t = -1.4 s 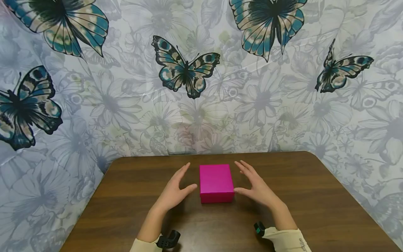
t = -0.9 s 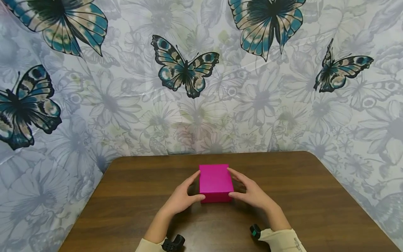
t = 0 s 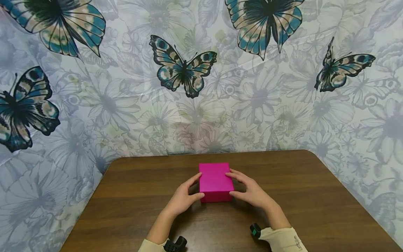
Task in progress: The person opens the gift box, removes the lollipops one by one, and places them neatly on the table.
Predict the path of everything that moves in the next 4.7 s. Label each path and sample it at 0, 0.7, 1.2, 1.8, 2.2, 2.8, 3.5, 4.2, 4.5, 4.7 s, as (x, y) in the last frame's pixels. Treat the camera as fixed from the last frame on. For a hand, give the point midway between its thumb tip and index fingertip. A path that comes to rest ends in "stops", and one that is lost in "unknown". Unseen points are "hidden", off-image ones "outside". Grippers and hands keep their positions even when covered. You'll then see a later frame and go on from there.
pink gift box lid: (215, 177) (215, 171) (214, 169) (209, 166) (199, 160) (181, 164) (169, 168) (165, 176) (164, 179) (166, 182)
left hand: (203, 184) (201, 178) (198, 174) (189, 167) (181, 164) (163, 163) (152, 166) (149, 173) (148, 177) (150, 179)
right hand: (228, 185) (228, 180) (230, 174) (225, 170) (214, 164) (198, 157) (185, 164) (175, 181) (176, 184) (177, 186)

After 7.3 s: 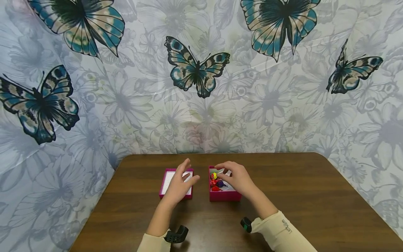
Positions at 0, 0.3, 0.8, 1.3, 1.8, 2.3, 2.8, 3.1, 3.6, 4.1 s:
red lollipop: (213, 183) (213, 183) (213, 183) (213, 183) (214, 182) (214, 182) (218, 171) (226, 162) (242, 157) (250, 162)
left hand: (193, 168) (205, 178) (211, 184) (214, 186) stops
right hand: (216, 174) (221, 176) (220, 179) (220, 179) (221, 181) (221, 181) (226, 172) (233, 166) (246, 165) (253, 169)

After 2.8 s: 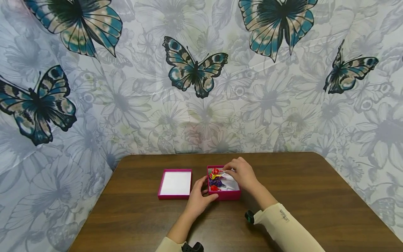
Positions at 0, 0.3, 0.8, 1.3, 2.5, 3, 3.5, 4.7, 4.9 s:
red lollipop: (217, 172) (224, 162) (240, 157) (248, 162) (249, 167) stops
right hand: (224, 172) (232, 166) (245, 165) (252, 169) (251, 175) (252, 168) (233, 164) (213, 175) (212, 176)

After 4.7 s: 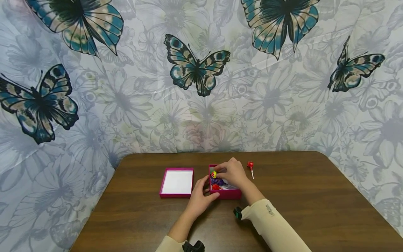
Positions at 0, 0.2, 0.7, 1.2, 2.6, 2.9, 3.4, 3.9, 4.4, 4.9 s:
yellow lollipop: (215, 174) (215, 174) (215, 174) (216, 173) (221, 163) (228, 160) (246, 155) (258, 161) (261, 163) (261, 165)
right hand: (215, 174) (214, 175) (214, 175) (215, 175) (220, 162) (227, 160) (247, 156) (260, 159) (262, 162) (263, 164)

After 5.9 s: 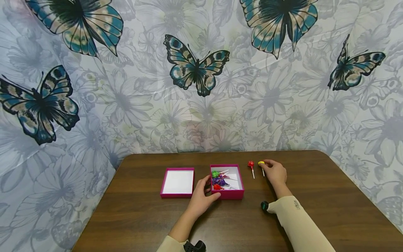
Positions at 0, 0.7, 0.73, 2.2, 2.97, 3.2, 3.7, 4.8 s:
right hand: (264, 163) (265, 162) (265, 162) (238, 162) (221, 182) (219, 187) (217, 191) (215, 192)

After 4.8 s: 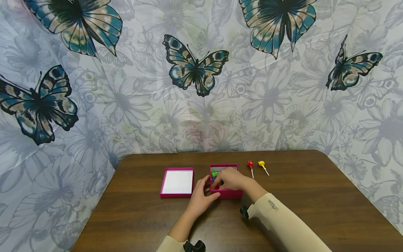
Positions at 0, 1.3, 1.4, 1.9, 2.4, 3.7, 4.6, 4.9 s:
yellow lollipop: hidden (218, 181) (219, 179) (226, 168) (233, 162) (264, 152) (269, 158) (269, 161)
right hand: (214, 192) (218, 182) (219, 180) (226, 169) (234, 163) (265, 152) (271, 158) (271, 161)

